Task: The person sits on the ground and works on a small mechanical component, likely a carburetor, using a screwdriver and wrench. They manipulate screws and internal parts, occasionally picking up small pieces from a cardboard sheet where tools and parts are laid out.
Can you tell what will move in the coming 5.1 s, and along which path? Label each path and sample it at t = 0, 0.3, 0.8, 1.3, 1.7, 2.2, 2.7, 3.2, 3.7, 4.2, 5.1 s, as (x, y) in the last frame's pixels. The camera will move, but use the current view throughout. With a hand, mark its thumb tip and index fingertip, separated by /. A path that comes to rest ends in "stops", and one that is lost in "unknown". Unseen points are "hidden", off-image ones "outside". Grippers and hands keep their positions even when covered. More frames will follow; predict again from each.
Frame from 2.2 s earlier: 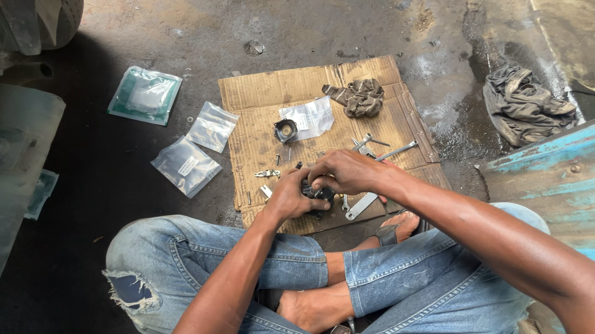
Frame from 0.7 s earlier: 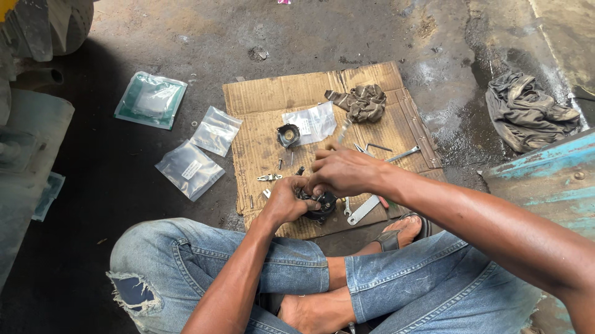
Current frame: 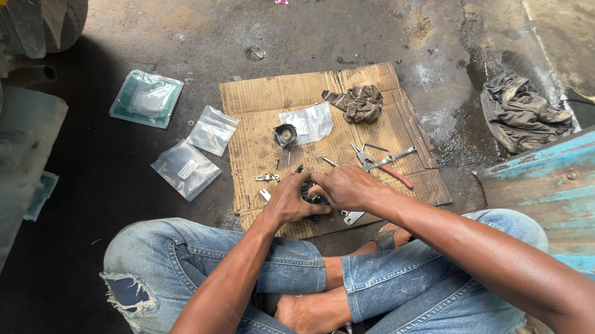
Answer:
long silver ring spanner: (366, 184) (380, 202) (355, 160) (311, 146) (316, 147) (318, 145) (320, 145) (323, 143) (355, 173) (366, 198) (331, 141)
right hand: (311, 194)/(323, 185) (313, 198)/(317, 180) (318, 190)/(316, 185) (318, 196)/(313, 195) (325, 193)/(319, 192) (321, 198)/(308, 188) (318, 197)/(308, 184) (323, 201)/(325, 178) (318, 197)/(329, 182) (311, 188)/(313, 184) (317, 179)/(311, 172)

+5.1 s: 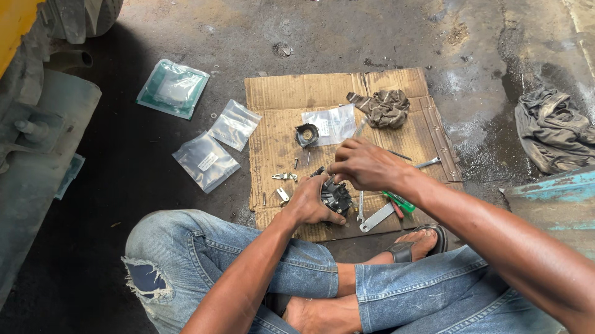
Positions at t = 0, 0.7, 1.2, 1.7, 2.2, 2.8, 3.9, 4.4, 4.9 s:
black round carburetor body: (335, 198) (335, 197) (333, 203) (332, 204) (334, 205) (332, 208) (336, 206) (333, 210) (332, 211)
long silver ring spanner: (351, 145) hidden hidden (360, 158) (376, 180) (358, 220) (351, 153) (365, 164) (380, 177)
left hand: (341, 226)/(331, 186) (346, 218)/(329, 176) (330, 193)/(326, 187) (331, 191)/(320, 194) (334, 185)/(330, 175) (327, 186)/(329, 187) (334, 191)/(335, 186) (335, 183)/(328, 171) (335, 185)/(334, 182)
right hand: (334, 182)/(328, 174) (339, 168)/(344, 172) (334, 182)/(329, 174) (331, 177)/(328, 172) (324, 178)/(326, 173) (329, 166)/(327, 176) (344, 171)/(335, 177) (328, 169)/(328, 170) (335, 173)/(340, 176)

